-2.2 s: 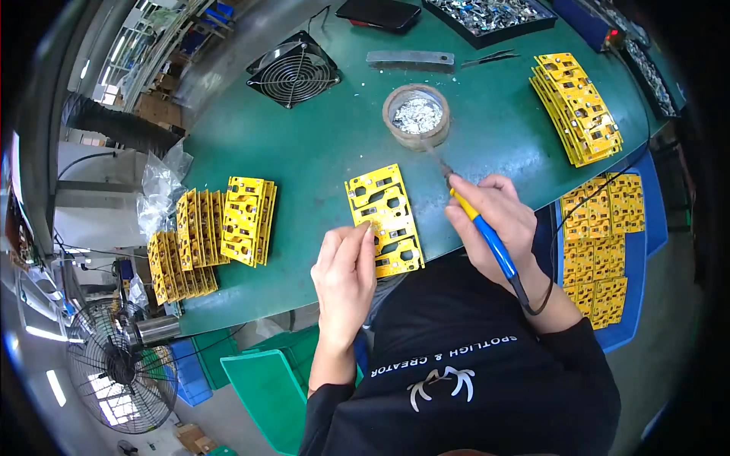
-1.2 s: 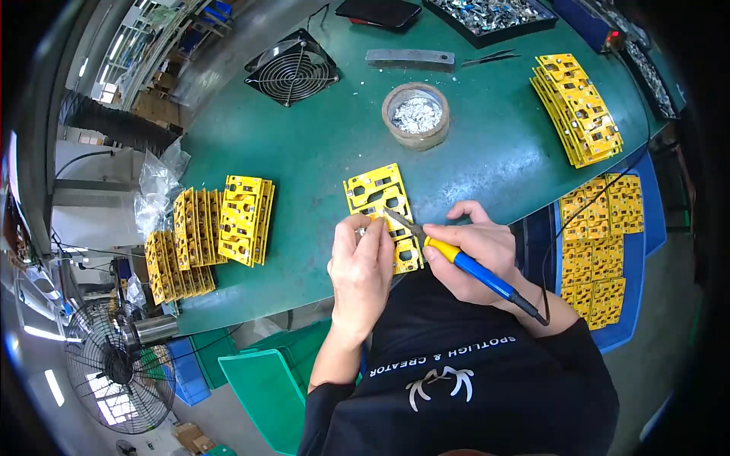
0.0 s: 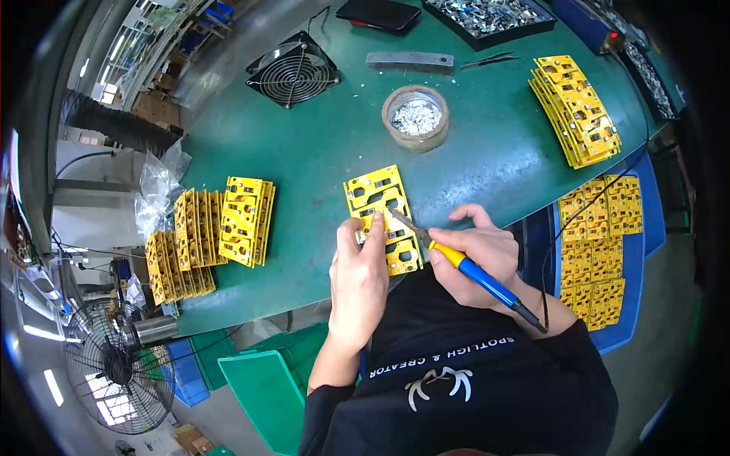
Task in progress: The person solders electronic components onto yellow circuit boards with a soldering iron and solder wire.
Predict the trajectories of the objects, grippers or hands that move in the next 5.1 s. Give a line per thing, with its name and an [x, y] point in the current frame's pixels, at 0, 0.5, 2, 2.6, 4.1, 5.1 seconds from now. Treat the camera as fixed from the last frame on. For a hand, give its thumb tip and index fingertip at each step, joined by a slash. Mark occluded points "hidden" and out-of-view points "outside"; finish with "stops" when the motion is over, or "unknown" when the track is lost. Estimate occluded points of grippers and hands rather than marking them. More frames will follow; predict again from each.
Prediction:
blue and yellow soldering iron: [467, 266] [472, 267] [458, 285] [456, 285] [485, 258] [480, 207]
yellow circuit board: [383, 221] [365, 201] [364, 200] [365, 199] [363, 203] [374, 225]
left hand: [381, 238]/[379, 216] [361, 214]/[357, 195] [381, 259]/[376, 247] [376, 257]/[374, 240] [372, 268]/[379, 238] [367, 205]/[368, 190]
right hand: [431, 254]/[432, 236] [440, 254]/[436, 237] [424, 273]/[423, 260] [424, 275]/[423, 262] [449, 242]/[449, 226] [453, 191]/[455, 163]

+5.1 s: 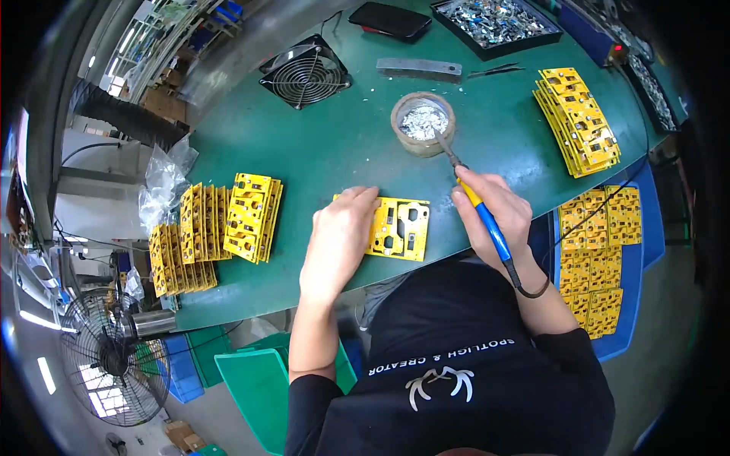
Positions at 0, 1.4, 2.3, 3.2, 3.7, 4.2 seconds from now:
blue and yellow soldering iron: [482, 211] [452, 252] [496, 250] [472, 279] stops
yellow circuit board: [379, 226] [393, 235] stops
left hand: [373, 206]/[375, 192] [369, 247]/[355, 228] [378, 248]/[376, 244] [392, 244]/[391, 234] stops
right hand: [457, 195]/[460, 168] [426, 244]/[425, 219] [461, 239]/[468, 211] [436, 267]/[437, 255] stops

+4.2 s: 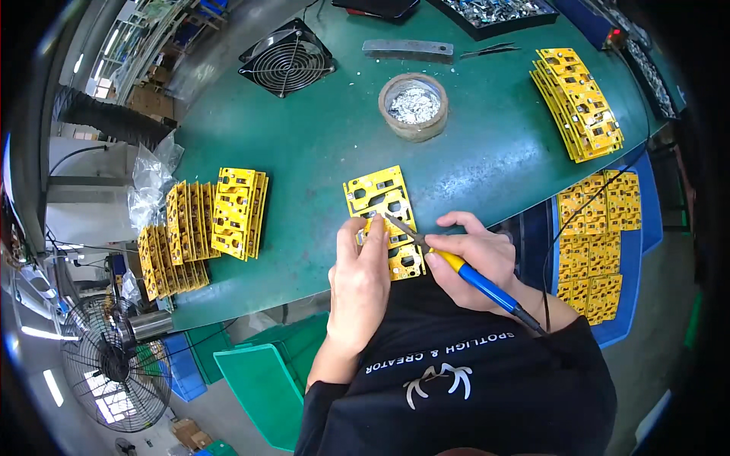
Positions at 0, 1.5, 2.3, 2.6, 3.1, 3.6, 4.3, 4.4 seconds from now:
blue and yellow soldering iron: [465, 270] [490, 227] [462, 239] [459, 240] [463, 239] [472, 242] [493, 195] [477, 182]
yellow circuit board: [384, 223] [376, 211] [375, 211] [375, 210] [375, 211] [375, 211] [361, 191] [361, 190]
left hand: [385, 240]/[380, 221] [377, 227]/[366, 205] [377, 220]/[372, 214] [378, 219]/[375, 214] [374, 221]/[373, 214] [384, 260]/[374, 249] [387, 242]/[375, 229] [386, 242]/[374, 229]
right hand: [427, 258]/[433, 244] [449, 215]/[452, 194] [421, 230]/[423, 217] [419, 232]/[421, 217] [420, 229]/[424, 216] [430, 227]/[432, 217] [452, 182]/[457, 152] [447, 171]/[450, 141]

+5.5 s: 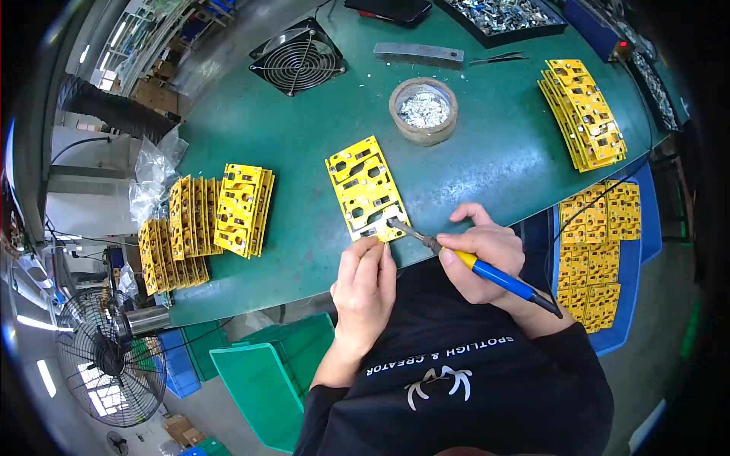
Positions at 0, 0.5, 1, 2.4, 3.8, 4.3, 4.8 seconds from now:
blue and yellow soldering iron: [479, 267] [477, 267] [478, 264] [478, 271] [470, 282] [474, 276] [492, 259]
right hand: [445, 251]/[441, 243] [440, 254]/[439, 244] [440, 250]/[439, 242] [441, 256]/[440, 248] [436, 265]/[435, 257] [441, 258]/[439, 252] [452, 242]/[452, 232]

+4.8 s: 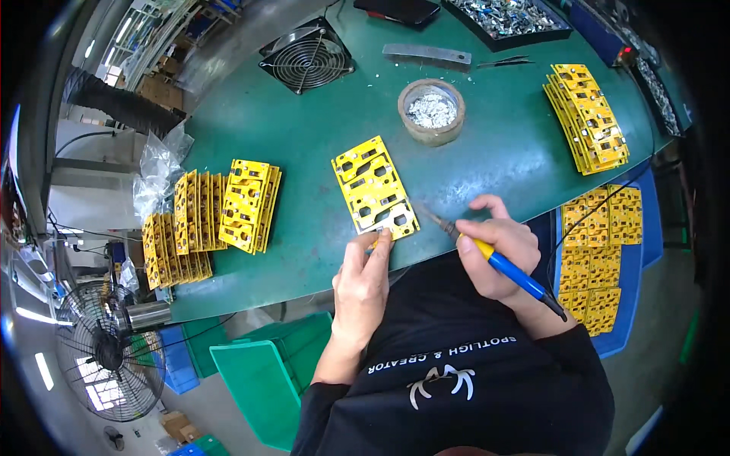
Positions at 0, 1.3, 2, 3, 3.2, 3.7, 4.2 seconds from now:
blue and yellow soldering iron: [495, 259] [488, 253] [510, 242] [498, 227] [500, 226] [622, 189] [618, 156]
yellow circuit board: [375, 192] [389, 207] [419, 193] [416, 202] [420, 201] [590, 112] [591, 106]
short piece of solder wire: hidden [388, 242] [391, 235] [410, 250] [415, 249] [409, 245] [386, 246]
left hand: [386, 250]/[388, 233] [396, 247]/[383, 226] [398, 246]/[386, 226] [411, 256]/[408, 234] [416, 254]/[413, 232] [405, 251]/[405, 232] [387, 250]/[384, 230]
right hand: [456, 242]/[456, 231] [449, 236]/[448, 219] [477, 226]/[494, 194] [450, 260]/[480, 184] [453, 260]/[483, 185] [578, 173]/[630, 140] [587, 148]/[623, 118]

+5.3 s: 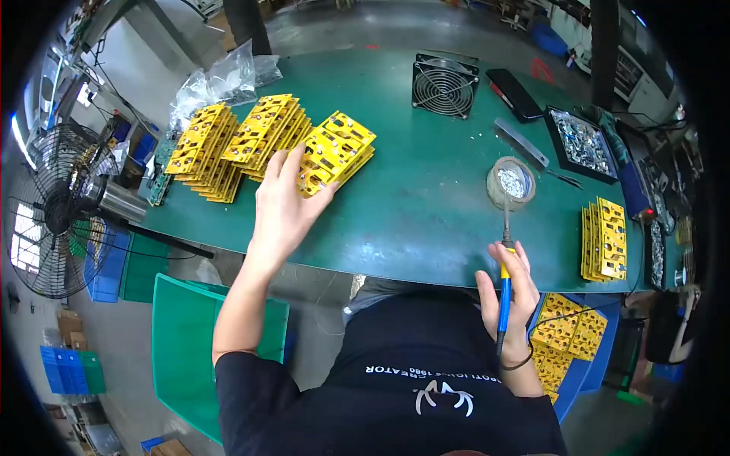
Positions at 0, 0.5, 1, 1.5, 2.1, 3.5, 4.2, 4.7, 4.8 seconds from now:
blue and yellow soldering iron: [506, 282] [482, 286] [497, 277] [517, 272] [527, 259] [493, 300] [494, 303] [524, 293] [522, 298]
yellow circuit board: [331, 154] [435, 236] [446, 242] [450, 241] [456, 240] [452, 239] [450, 241] [444, 216] [446, 216]
short piece of solder wire: hidden hidden [402, 259] hidden hidden [425, 238] [421, 243] hidden hidden
left hand: [328, 184]/[299, 146] [430, 284]/[413, 240] [407, 272]/[403, 248] [434, 248]/[442, 233] [439, 243]/[441, 230] [440, 247]/[444, 236] [434, 254]/[443, 235] [426, 231]/[437, 206] [431, 226]/[434, 210]
right hand: [480, 275]/[497, 247] [457, 280]/[475, 251] [481, 265]/[494, 244] [502, 255]/[515, 239] [515, 244]/[530, 226] [473, 283]/[482, 271] [475, 284]/[484, 273] [506, 270]/[511, 260] [504, 274]/[509, 265]

